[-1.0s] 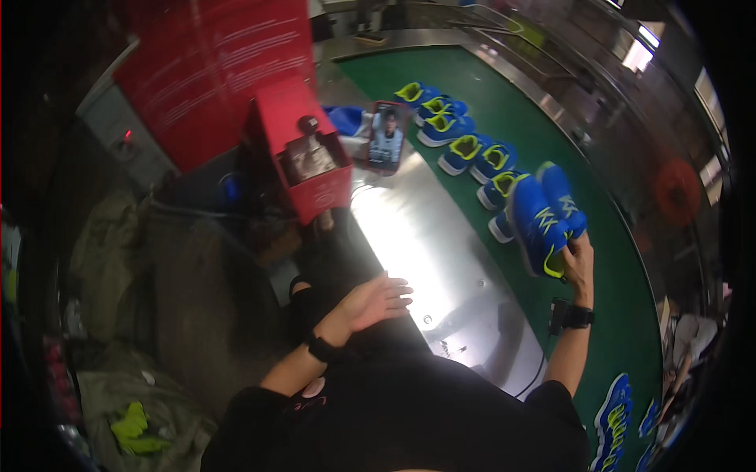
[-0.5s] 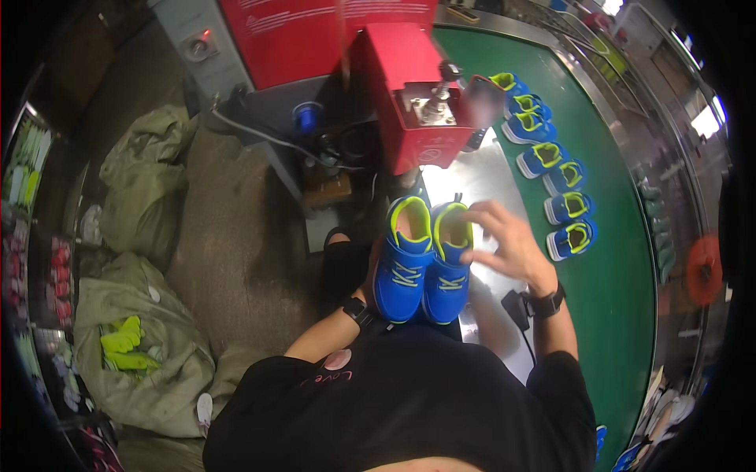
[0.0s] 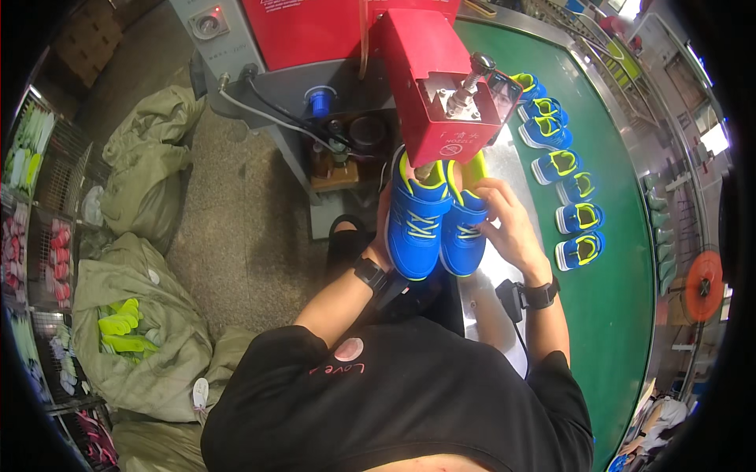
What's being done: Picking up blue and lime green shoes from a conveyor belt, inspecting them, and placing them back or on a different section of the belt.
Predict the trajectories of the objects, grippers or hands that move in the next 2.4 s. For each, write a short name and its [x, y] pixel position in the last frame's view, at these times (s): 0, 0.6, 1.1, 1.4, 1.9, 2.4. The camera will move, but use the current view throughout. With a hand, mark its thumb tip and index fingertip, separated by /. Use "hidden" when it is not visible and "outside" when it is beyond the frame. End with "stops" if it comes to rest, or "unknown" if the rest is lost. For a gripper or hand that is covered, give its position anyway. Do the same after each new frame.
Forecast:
pair of blue and lime green shoes: [437, 215] [401, 216] [398, 224] [417, 252] [599, 329] [585, 351]
left hand: [401, 177]/[437, 178] [369, 190]/[392, 188] [362, 202]/[384, 203] [405, 199]/[434, 204] [434, 215]/[456, 236] [419, 216]/[440, 229]
right hand: [484, 227]/[476, 199] [435, 220]/[433, 190] [438, 226]/[439, 201] [461, 230]/[447, 219] [604, 337]/[605, 345] [580, 243]/[584, 253]

